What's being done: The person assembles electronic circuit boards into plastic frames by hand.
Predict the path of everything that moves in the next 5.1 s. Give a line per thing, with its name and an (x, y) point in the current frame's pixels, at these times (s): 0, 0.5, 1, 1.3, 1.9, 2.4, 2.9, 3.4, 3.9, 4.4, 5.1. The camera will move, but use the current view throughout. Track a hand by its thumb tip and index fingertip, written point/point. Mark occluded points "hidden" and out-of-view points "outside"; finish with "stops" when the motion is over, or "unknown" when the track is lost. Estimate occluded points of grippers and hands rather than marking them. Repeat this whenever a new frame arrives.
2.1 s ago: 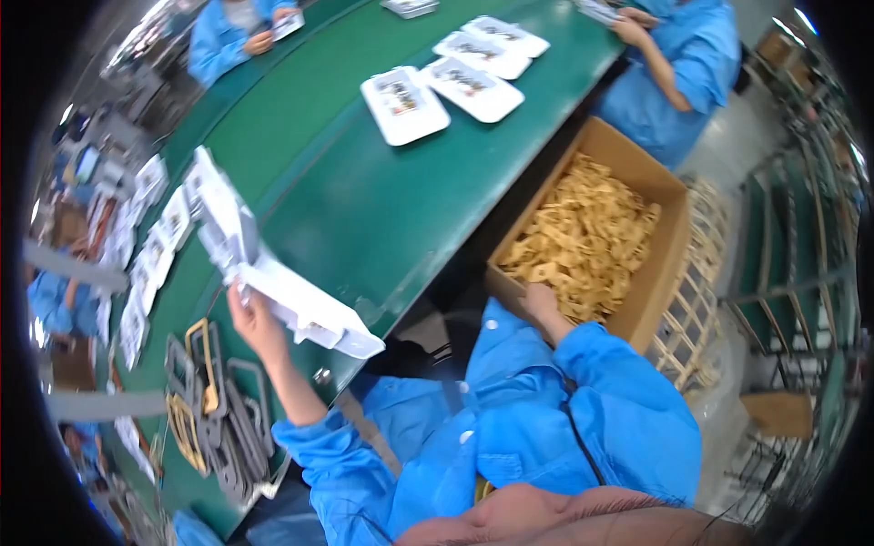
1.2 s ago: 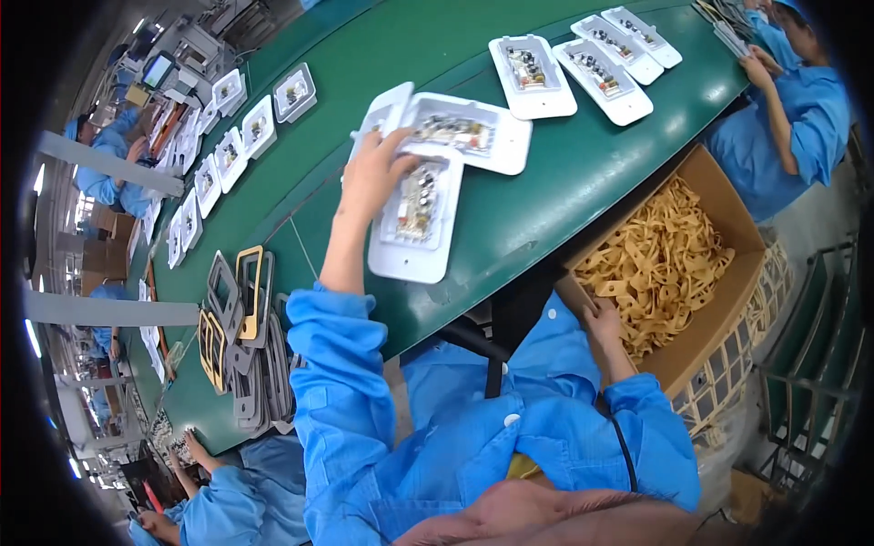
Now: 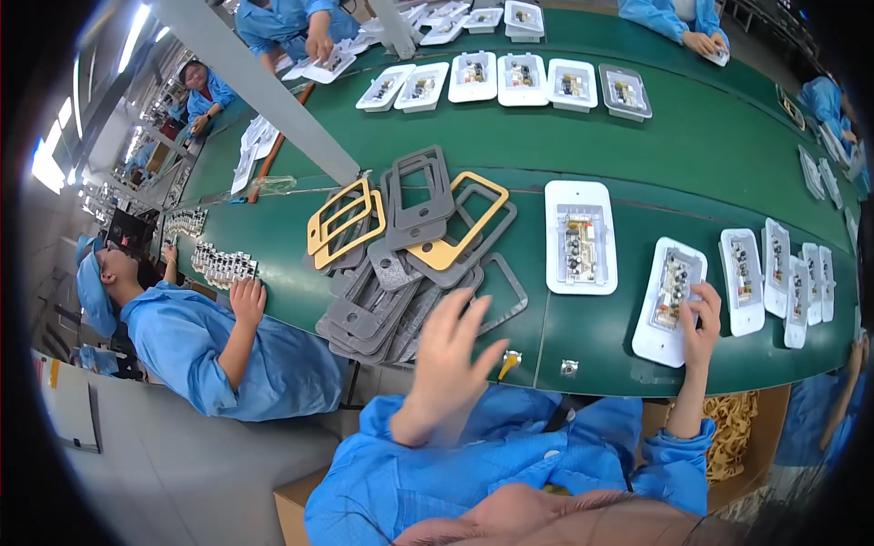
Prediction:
gray foam gasket frame: (418, 194) (418, 194) (418, 194) (418, 194) (434, 167) (526, 207) (618, 331) (548, 255) (607, 317) (599, 318) (621, 306)
gray foam gasket frame: hidden hidden hidden hidden hidden hidden (518, 238) (518, 238) (506, 216) (446, 221) (453, 243)
left hand: (498, 345)/(484, 300) (432, 375)/(416, 335) (402, 306)/(379, 279) (417, 217)/(396, 188) (450, 184)/(437, 166) (493, 265)/(484, 207) (590, 411)/(600, 369) (545, 280)/(550, 234) (518, 238)/(535, 202) (486, 240)/(486, 203) (617, 388)/(637, 347)
right hand: (683, 308)/(686, 312) (681, 301)/(684, 298) (681, 307)/(684, 301) (679, 305)/(681, 300) (675, 305)/(679, 300) (672, 334)/(692, 322) (562, 404)/(587, 378) (655, 365)/(661, 363) (596, 339)/(620, 312) (566, 378)/(582, 345) (613, 391)/(636, 359)

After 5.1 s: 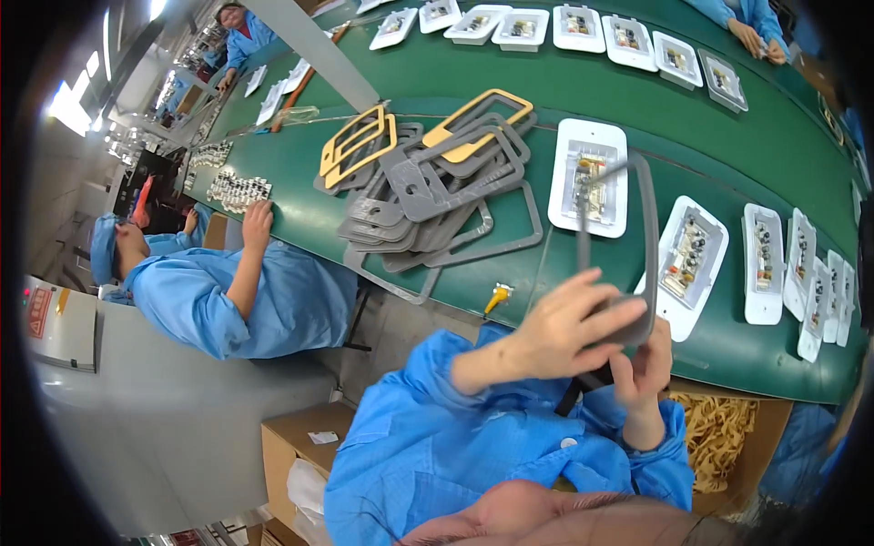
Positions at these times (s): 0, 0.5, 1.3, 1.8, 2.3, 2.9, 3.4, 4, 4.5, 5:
gray foam gasket frame: (617, 246) (620, 311) (651, 296) (661, 329) (668, 272) (690, 255) (694, 259) (693, 255) (697, 260) (698, 264)
yellow gasket backing paper: hidden hidden hidden (632, 352) (697, 460) hidden hidden hidden hidden hidden
left hand: (608, 347)/(633, 300) (586, 373)/(603, 348) (583, 369)/(591, 368) (568, 309)/(592, 316) (557, 253)/(615, 263) (648, 340)/(676, 299) (649, 338)/(674, 300) (654, 330)/(678, 294) (660, 335)/(681, 297) (666, 339)/(684, 304)
right hand: (604, 351)/(632, 317) (569, 393)/(591, 355) (585, 378)/(607, 367) (618, 377)/(630, 378) (708, 473)/(717, 474) (727, 225)/(718, 232) (719, 221)/(712, 226) (714, 220)/(711, 226) stops

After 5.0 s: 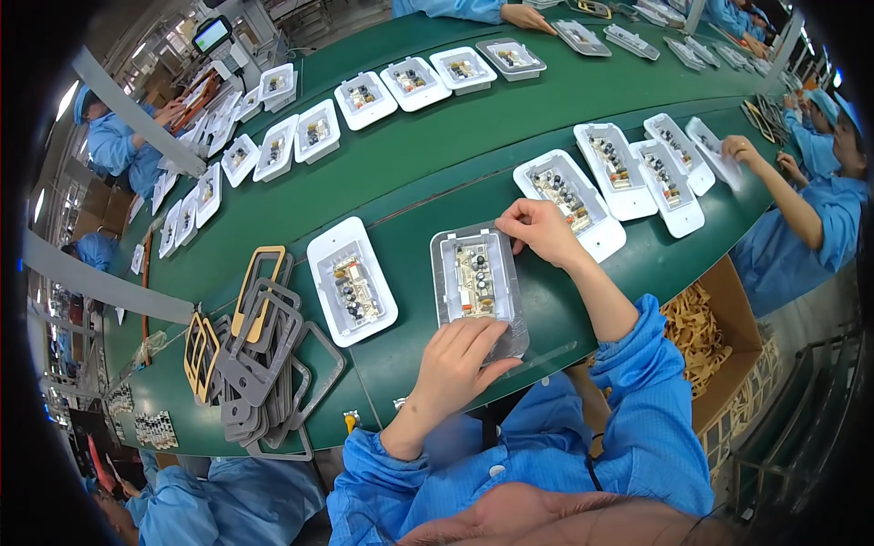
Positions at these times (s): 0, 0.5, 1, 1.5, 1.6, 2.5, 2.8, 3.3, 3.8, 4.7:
white plastic housing with circuit board: (478, 291) (475, 293) (476, 293) (475, 291) (472, 291) (480, 297) (552, 133) (601, 83) stops
white plastic housing with circuit board: (365, 100) (365, 100) (365, 100) (365, 100) (365, 100) (365, 100) (365, 100) (365, 100) (365, 100) (414, 264)
white plastic housing with circuit board: (415, 83) (415, 83) (415, 83) (415, 83) (415, 83) (415, 83) (415, 83) (433, 64) (442, 71) (454, 205)
gray foam gasket frame: (478, 292) (475, 295) (475, 294) (474, 293) (472, 292) (482, 301) (550, 138) (601, 83) stops
gray foam gasket frame: (258, 344) (258, 344) (258, 344) (258, 344) (258, 344) (258, 344) (258, 344) (258, 344) (258, 344) (273, 332)
left hand: (511, 362)/(500, 327) (509, 367)/(499, 336) (507, 367)/(498, 336) (507, 362)/(495, 332) (507, 365)/(497, 331) (465, 265)/(426, 225) (427, 304)/(382, 259) (427, 310)/(395, 274) (436, 296)/(405, 264) (275, 376)/(270, 366)
right hand: (498, 223)/(503, 227) (495, 230)/(505, 234) (514, 311)/(525, 315) (514, 335)/(526, 340) (513, 334)/(526, 339) (475, 220)/(480, 235) (588, 88)/(581, 96) (478, 86)/(447, 74) (454, 90)/(435, 79) (481, 267)/(465, 256)

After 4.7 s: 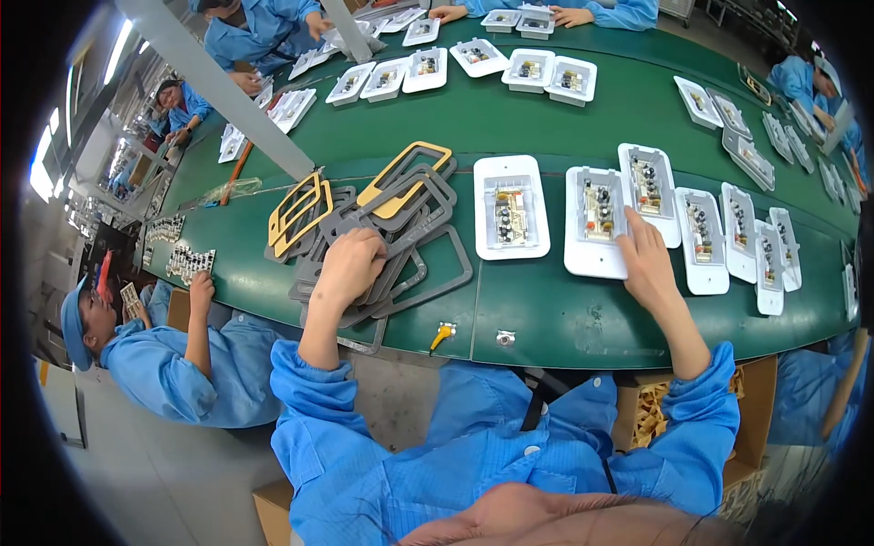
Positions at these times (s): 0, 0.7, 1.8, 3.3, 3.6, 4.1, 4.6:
white plastic housing with circuit board: (598, 221) (588, 262) stops
gray foam gasket frame: (396, 221) (568, 263) (564, 272) (599, 287) (584, 279) (574, 269) (584, 285)
gray foam gasket frame: (393, 229) (544, 254) (534, 251) (437, 199) stops
left hand: (374, 264)/(375, 252) (535, 338)/(533, 324) (533, 374)/(538, 320) (547, 368)/(540, 356) (546, 373)/(545, 369) (541, 359)/(540, 357) (545, 378)/(555, 330)
right hand: (628, 260)/(622, 242) (515, 356)/(534, 342) (527, 358)/(570, 313) (534, 379)/(566, 362) (537, 387)/(563, 370) (531, 369)/(549, 359) (542, 375)/(554, 370)

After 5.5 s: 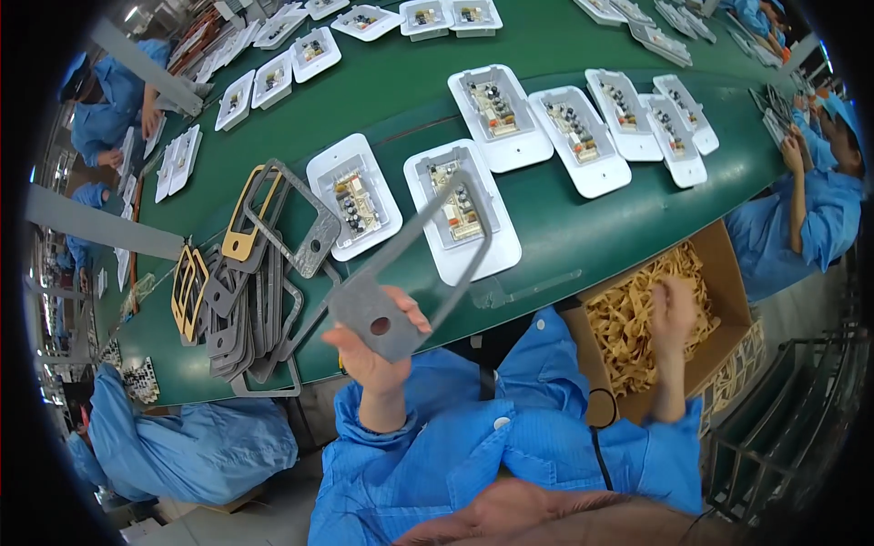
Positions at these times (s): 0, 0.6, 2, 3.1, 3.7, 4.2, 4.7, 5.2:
white plastic housing with circuit board: (462, 212) (457, 234) (456, 233) (456, 232) (454, 233) (454, 234) (453, 241) (540, 72)
gray foam gasket frame: (410, 266) (406, 249) (451, 214) (448, 225) (449, 226) (453, 232) (451, 245) (534, 73)
left hand: (316, 340)/(374, 279) (456, 367)/(421, 304) (476, 318)/(467, 274) (488, 317)/(480, 277) (484, 319)/(475, 283) (480, 320)/(477, 289) (459, 227)/(429, 171) (352, 237)/(323, 211)
right hand: (653, 292)/(661, 277) (483, 300)/(468, 280) (487, 171)/(492, 178) (486, 178)/(494, 185) (503, 234)/(519, 242) (495, 292)/(509, 296) (484, 175)/(481, 182) (604, 96)/(596, 94)

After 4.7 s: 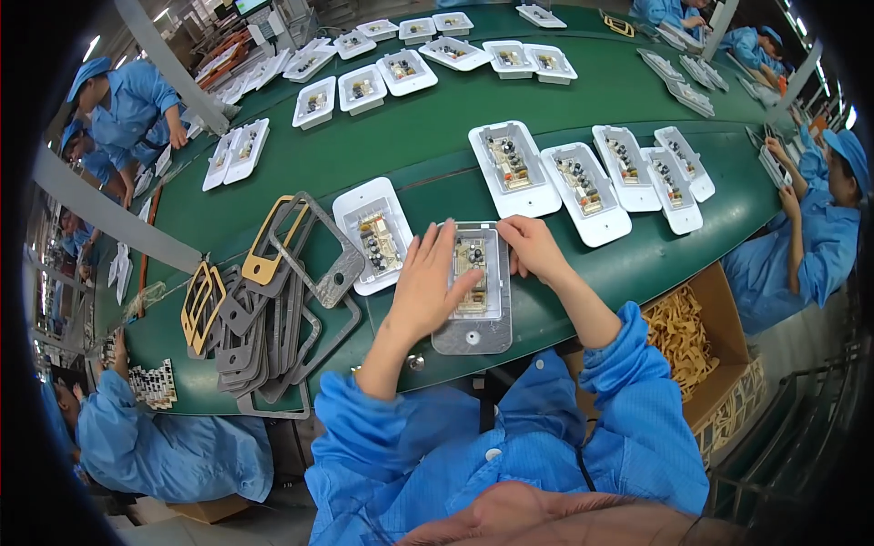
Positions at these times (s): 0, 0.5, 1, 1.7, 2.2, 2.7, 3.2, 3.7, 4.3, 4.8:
white plastic housing with circuit board: (471, 287) (554, 130) (568, 97) stops
white plastic housing with circuit board: (513, 169) (513, 169) (513, 169) (513, 169) (513, 169) (513, 169) (513, 169) (504, 170) (488, 264) (489, 269)
gray foam gasket frame: (471, 291) (549, 131) (568, 97) stops
gray foam gasket frame: (315, 248) (316, 248) (306, 253) (417, 282) (427, 296) (485, 299) (477, 318) (402, 304) (442, 272) (480, 273)
left hand: (473, 274)/(449, 220) (372, 275)/(345, 248) (354, 282)/(336, 255) (442, 344)/(441, 329) (453, 361)/(451, 357) (468, 385)/(458, 348) (391, 309)/(438, 309) (313, 362)/(359, 315) (478, 365)/(458, 319) (502, 353)/(496, 313)
right hand: (498, 225)/(495, 232) (611, 151)/(603, 149) (460, 279)/(452, 262) (456, 337)/(452, 328) (459, 364)/(458, 351) (471, 376)/(476, 364) (684, 334)/(688, 330) (515, 224)/(503, 192) (504, 323)/(503, 298) (506, 212)/(508, 216)

